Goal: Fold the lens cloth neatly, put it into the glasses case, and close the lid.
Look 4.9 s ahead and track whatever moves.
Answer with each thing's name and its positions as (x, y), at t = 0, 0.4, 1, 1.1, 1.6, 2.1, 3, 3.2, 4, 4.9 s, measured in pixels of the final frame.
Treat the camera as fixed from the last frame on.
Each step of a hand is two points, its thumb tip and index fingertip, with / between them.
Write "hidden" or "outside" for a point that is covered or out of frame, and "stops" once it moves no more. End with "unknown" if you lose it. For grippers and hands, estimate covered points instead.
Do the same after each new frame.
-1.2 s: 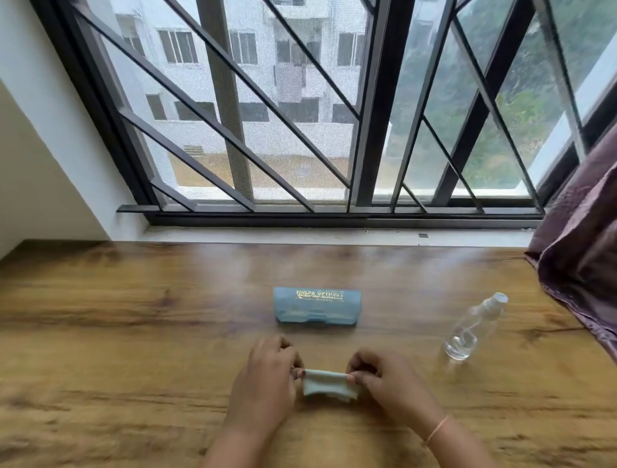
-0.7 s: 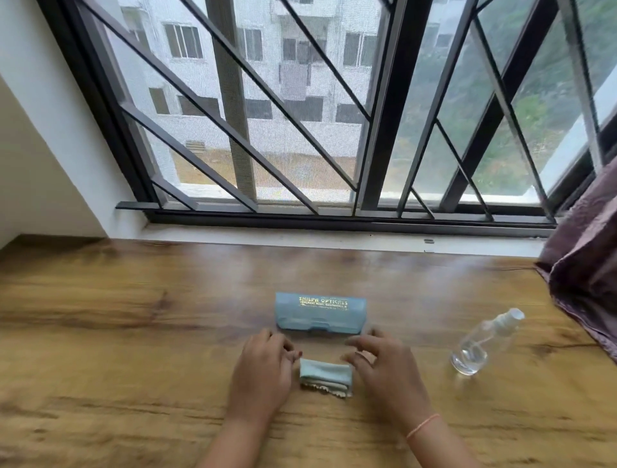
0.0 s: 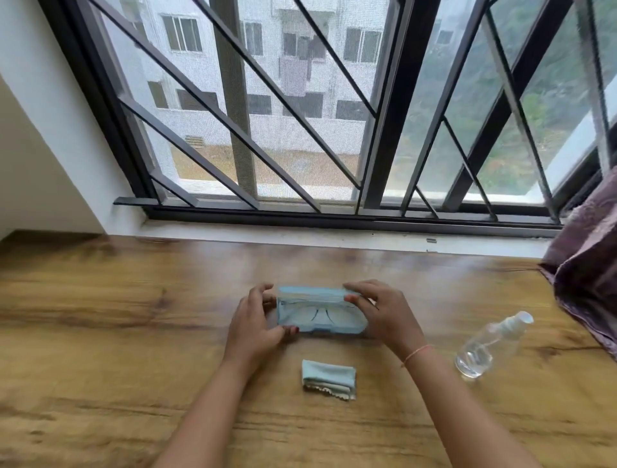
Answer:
light blue lens cloth: (329, 379) (329, 379) (324, 377) (323, 377) (311, 320) (316, 298) (324, 297) hidden hidden hidden
blue glasses case: (322, 312) (322, 308) (322, 309) (322, 308) (316, 302) (311, 307) (316, 309) (314, 312) (312, 314) (322, 315)
left hand: (296, 327)/(271, 282) (296, 325)/(282, 277) (297, 326)/(280, 276) (296, 327)/(281, 277) (295, 327)/(281, 276) (296, 326)/(281, 275) (298, 326)/(268, 276) (297, 324)/(268, 277) (295, 315)/(279, 288) (292, 316)/(284, 295)
right hand: (347, 294)/(344, 285) (346, 279)/(340, 283) (327, 379)/(329, 379) (327, 378)/(327, 377) (331, 318)/(326, 317) (332, 297)/(324, 301) (345, 293)/(334, 282) (346, 314)/(337, 295) (349, 331)/(336, 313) (360, 325)/(368, 302)

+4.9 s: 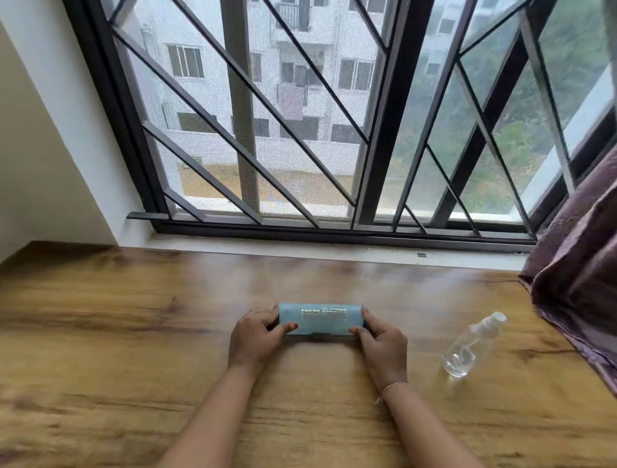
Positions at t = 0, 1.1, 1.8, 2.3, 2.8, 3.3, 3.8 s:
blue glasses case: (321, 319) (249, 311) (239, 318) (239, 312) stops
clear spray bottle: (472, 346) (472, 346) (472, 346) (472, 346) (472, 346) (451, 324) (305, 254)
left hand: (293, 321)/(285, 302) (252, 343)/(235, 346) (259, 355)/(225, 359) (336, 339)/(311, 301) (453, 359)/(452, 320) (453, 343)/(449, 314) (302, 271)/(312, 246)
right hand: (355, 330)/(363, 308) (288, 291)/(271, 272) (268, 303)/(259, 270) (409, 269)/(410, 227) (480, 355)/(503, 342) (444, 346)/(446, 320) (303, 277)/(297, 256)

